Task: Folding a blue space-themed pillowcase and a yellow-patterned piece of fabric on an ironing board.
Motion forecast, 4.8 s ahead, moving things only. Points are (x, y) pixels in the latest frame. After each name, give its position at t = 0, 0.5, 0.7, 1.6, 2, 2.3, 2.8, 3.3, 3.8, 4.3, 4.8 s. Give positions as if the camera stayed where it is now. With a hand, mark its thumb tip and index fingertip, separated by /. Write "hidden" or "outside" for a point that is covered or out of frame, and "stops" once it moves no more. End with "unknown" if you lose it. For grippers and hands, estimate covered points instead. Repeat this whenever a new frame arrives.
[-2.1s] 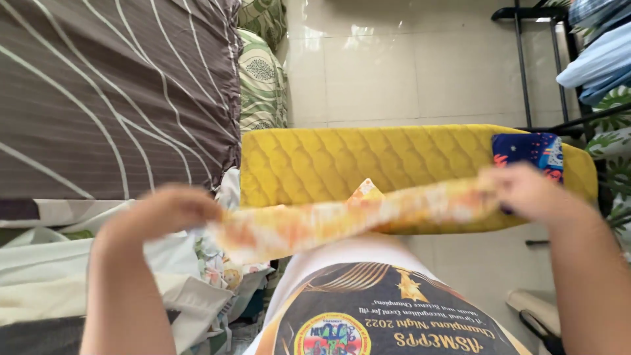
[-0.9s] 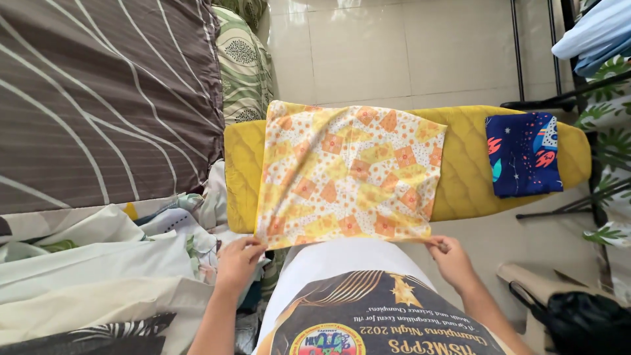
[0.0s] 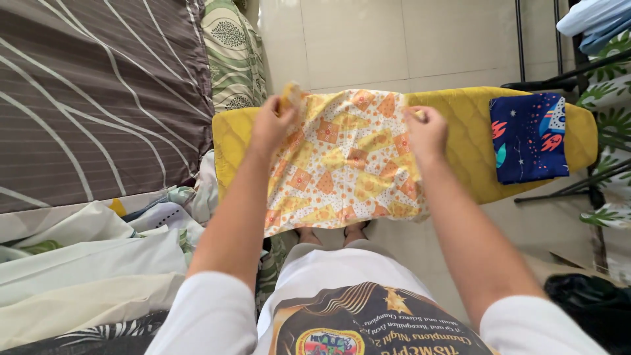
yellow and orange patterned fabric: (347, 160) (344, 182) (346, 173) (307, 148) (332, 136) (319, 97) (318, 160) (326, 178) (338, 113) (328, 182) (330, 191)
left hand: (295, 108)/(291, 107) (326, 155)/(324, 150) (296, 143)/(297, 141) (216, 154)/(191, 126) (251, 150)/(226, 109) (212, 110)/(191, 68) (227, 224)/(226, 204) (244, 267)/(247, 258) (142, 101)/(146, 74) (242, 267)/(251, 253) (262, 304)/(263, 297)
right hand: (405, 114)/(409, 112) (374, 153)/(379, 150) (412, 134)/(419, 131) (325, 90)/(346, 68) (342, 158)/(344, 147) (422, 79)/(421, 61) (419, 206)/(412, 190) (417, 250)/(408, 239) (552, 92)/(543, 73) (429, 247)/(421, 232) (417, 286)/(411, 277)

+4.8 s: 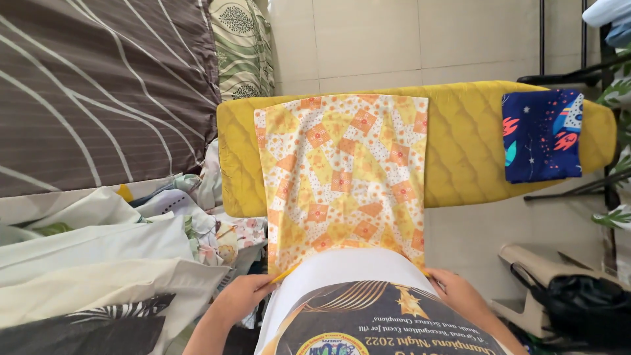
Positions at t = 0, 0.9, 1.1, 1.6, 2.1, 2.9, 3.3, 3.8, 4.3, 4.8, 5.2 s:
yellow and orange patterned fabric: (345, 180) (351, 162) (350, 158) (353, 159) (352, 160) (351, 149) (365, 181) (351, 132) (348, 124) (344, 148) (341, 157)
left hand: (273, 287)/(274, 280) (268, 137)/(270, 135) (274, 125)/(274, 125) (278, 122)/(272, 117) (275, 118)/(270, 113) (256, 123)/(250, 108) (219, 185)/(221, 174) (262, 95)/(253, 88) (281, 157)/(266, 161) (268, 193)/(267, 195) (266, 209)/(269, 211)
right hand: (429, 281)/(423, 271) (445, 130)/(441, 129) (431, 118)/(432, 118) (431, 113)/(434, 114) (428, 115)/(435, 113) (455, 107)/(457, 103) (514, 152)/(509, 142) (435, 85)/(442, 70) (428, 139)/(435, 142) (424, 182)/(424, 189) (419, 192)/(440, 180)

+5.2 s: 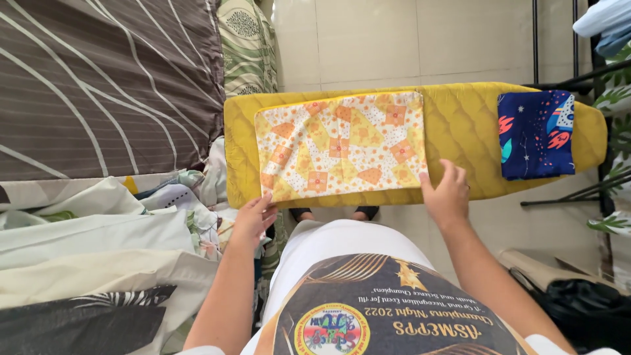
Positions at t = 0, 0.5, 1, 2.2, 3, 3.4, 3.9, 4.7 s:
yellow and orange patterned fabric: (341, 145) (337, 141) (358, 131) (385, 116) (370, 129) (375, 126) (371, 127) (464, 107)
left hand: (268, 196)/(271, 199) (257, 195)/(265, 196) (309, 151)/(312, 147) (376, 162)/(369, 160) (362, 75)/(364, 86) (386, 81)/(384, 75) (390, 80)/(380, 65) (466, 73)/(475, 60)
right hand: (417, 175)/(438, 164) (344, 217)/(344, 187) (345, 215)/(347, 185) (415, 167)/(417, 174) (401, 169)/(408, 175) (403, 167)/(409, 173) (400, 162)/(408, 169) (500, 156)/(504, 152)

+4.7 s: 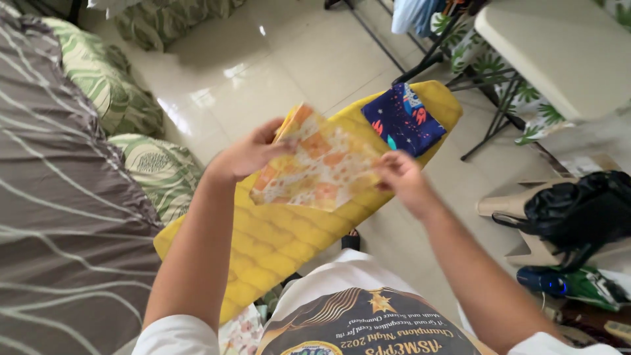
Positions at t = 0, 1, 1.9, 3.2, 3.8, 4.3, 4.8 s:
yellow and orange patterned fabric: (315, 163) (394, 146) (383, 151) (264, 211) stops
blue space-themed pillowcase: (404, 120) hidden hidden (372, 144) (375, 144) (354, 163) (338, 171)
left hand: (295, 144)/(302, 127) (379, 108)/(378, 100) (363, 122)/(358, 114) (380, 138)/(374, 147) (390, 144)/(384, 150) (326, 175)/(325, 171) (280, 186)/(296, 182)
right hand: (381, 167)/(383, 162) (423, 169)/(415, 165) (408, 171)/(399, 168) (400, 160)/(414, 159) (404, 162)/(418, 155) (347, 223)/(346, 206) (380, 136)/(392, 127)

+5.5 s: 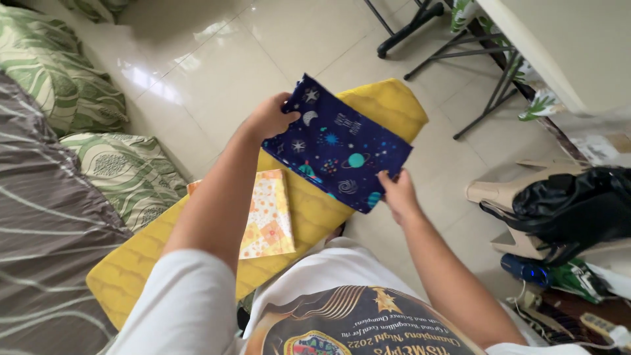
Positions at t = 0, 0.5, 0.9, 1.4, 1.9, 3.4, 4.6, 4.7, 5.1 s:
blue space-themed pillowcase: (337, 146) (347, 145) (323, 146) (327, 144) (325, 145) (335, 144) (356, 135) (340, 141) (327, 142)
left hand: (297, 115)/(292, 99) (309, 108)/(294, 78) (310, 169)/(307, 185) (299, 160)/(279, 154) (278, 147)/(250, 140) (344, 192)/(346, 171) (275, 35)/(268, 30) (261, 45)/(259, 49) (258, 96)/(253, 93)
right hand: (383, 170)/(386, 168) (389, 170)/(404, 164) (352, 129)/(359, 113) (302, 172)/(305, 156) (307, 180)/(308, 171) (371, 205)/(370, 198) (486, 147)/(485, 142) (464, 121)/(464, 120) (380, 97)/(387, 90)

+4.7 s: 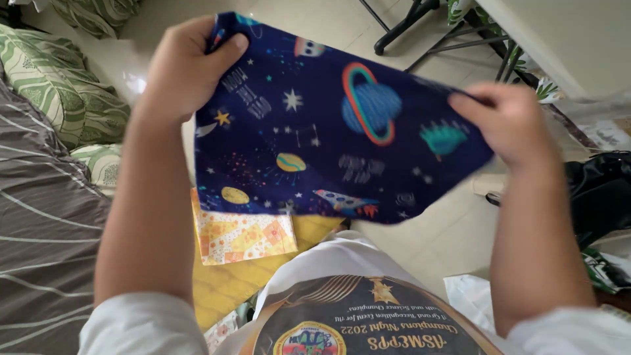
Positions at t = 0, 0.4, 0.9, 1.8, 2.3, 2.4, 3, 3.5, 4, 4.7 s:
blue space-themed pillowcase: (330, 133) (323, 137) (325, 134) (339, 156) (328, 147) (344, 127) (365, 118) (360, 120) (353, 139) (341, 138)
left hand: (244, 44)/(243, 48) (252, 97)/(248, 94) (252, 87)/(251, 86) (325, 146)/(336, 121) (283, 112)/(293, 97) (303, 84)/(309, 80) (319, 114)/(283, 108) (319, 132)/(317, 133) (315, 175)/(297, 169) (301, 170)/(292, 151)
right hand: (453, 105)/(455, 103) (373, 88)/(379, 81) (400, 82)/(401, 84) (341, 136)/(340, 117) (394, 112)/(383, 97) (425, 96)/(408, 85) (428, 102)/(424, 102) (415, 99)/(415, 95) (411, 123)/(412, 122) (378, 99)/(387, 93)

